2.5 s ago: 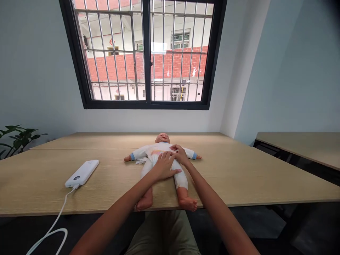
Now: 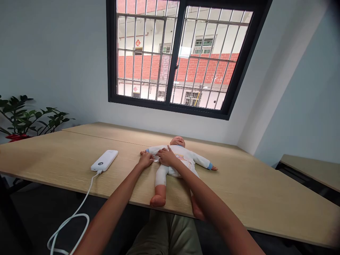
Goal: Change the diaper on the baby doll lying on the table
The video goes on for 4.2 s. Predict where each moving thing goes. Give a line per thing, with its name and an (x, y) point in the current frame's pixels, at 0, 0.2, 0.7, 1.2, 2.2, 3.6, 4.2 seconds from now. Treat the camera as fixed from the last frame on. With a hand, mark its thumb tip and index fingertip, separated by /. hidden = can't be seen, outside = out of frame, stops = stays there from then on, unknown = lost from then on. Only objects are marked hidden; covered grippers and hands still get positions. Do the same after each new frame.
white disposable diaper: (174, 168) (175, 168) (176, 168) (178, 169) (178, 169) (181, 168) (182, 170)
left hand: (153, 161)/(153, 160) (153, 162)/(153, 160) (156, 156)/(153, 153) (168, 154)/(164, 150) (169, 159)/(168, 157) (169, 155)/(173, 154) (186, 166)/(191, 164)
right hand: (160, 159)/(156, 158) (161, 161)/(157, 164) (161, 159)/(161, 161) (163, 158)/(167, 154) (171, 153)/(174, 157) (192, 158)/(192, 158) (192, 158)/(191, 158)

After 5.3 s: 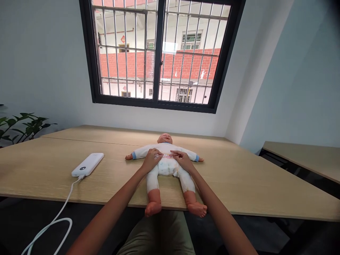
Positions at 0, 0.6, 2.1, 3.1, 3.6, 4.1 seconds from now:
right hand: (174, 157)/(170, 152) (172, 157)/(171, 151) (171, 156)/(175, 156) (172, 158)/(172, 151) (179, 149)/(176, 156) (173, 145)/(175, 142)

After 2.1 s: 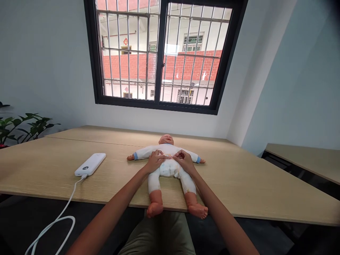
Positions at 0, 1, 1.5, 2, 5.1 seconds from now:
right hand: (173, 156)/(176, 157) (173, 159)/(174, 152) (181, 150)/(178, 157) (175, 146)/(176, 143) unknown

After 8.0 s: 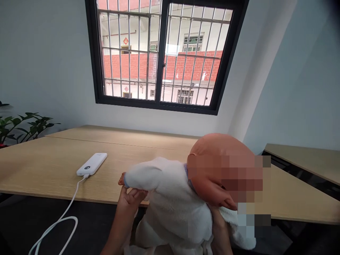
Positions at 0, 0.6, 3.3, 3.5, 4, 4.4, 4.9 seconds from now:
baby doll in white outfit: (180, 205) (177, 208) (167, 152) stops
left hand: (147, 188)/(134, 174) (146, 195)/(151, 181) (158, 152)/(156, 154) (159, 156)/(159, 153) (161, 156)/(153, 154) (160, 157)/(153, 156) (161, 155)/(158, 155)
right hand: (206, 196)/(204, 186) (200, 192)/(198, 187) unknown

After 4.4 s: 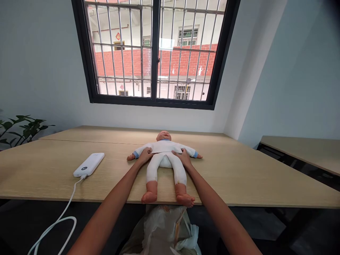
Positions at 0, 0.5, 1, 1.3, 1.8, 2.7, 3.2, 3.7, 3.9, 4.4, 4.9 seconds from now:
left hand: (158, 154)/(150, 154) (158, 152)/(155, 152) (155, 150)/(153, 151) (157, 152)/(156, 151) (155, 148)/(154, 150) (157, 148)/(155, 148) (156, 148)/(155, 148) (155, 148)/(155, 149) (155, 149)/(155, 148) (154, 148)/(152, 147) (156, 154)/(156, 152)
right hand: (173, 151)/(179, 150) (175, 152)/(173, 151) (179, 149)/(179, 150) (176, 152)/(173, 150) (176, 149)/(175, 151) (173, 149)/(173, 149) (175, 150)/(173, 150) (176, 150)/(176, 149) (177, 149)/(177, 148) (179, 148)/(179, 147) (176, 152)/(176, 154)

